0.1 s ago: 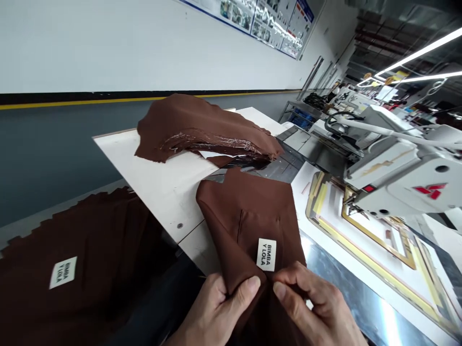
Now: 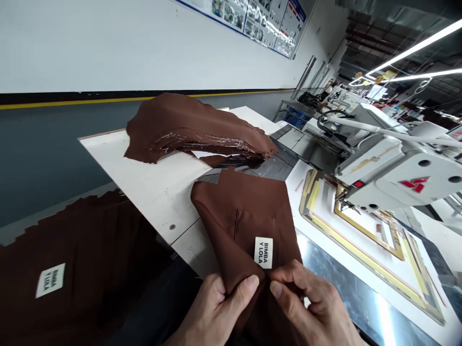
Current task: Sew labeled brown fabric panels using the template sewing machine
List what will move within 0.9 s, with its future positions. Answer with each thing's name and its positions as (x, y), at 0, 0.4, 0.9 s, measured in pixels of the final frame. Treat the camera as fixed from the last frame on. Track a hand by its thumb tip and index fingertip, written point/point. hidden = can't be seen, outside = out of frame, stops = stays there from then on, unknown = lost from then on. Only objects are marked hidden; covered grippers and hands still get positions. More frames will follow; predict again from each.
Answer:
left hand: (258, 275)/(245, 313) (272, 279)/(266, 316) (268, 273)/(261, 301)
right hand: (277, 285)/(274, 295) (288, 284)/(284, 293) (290, 287)/(282, 286)

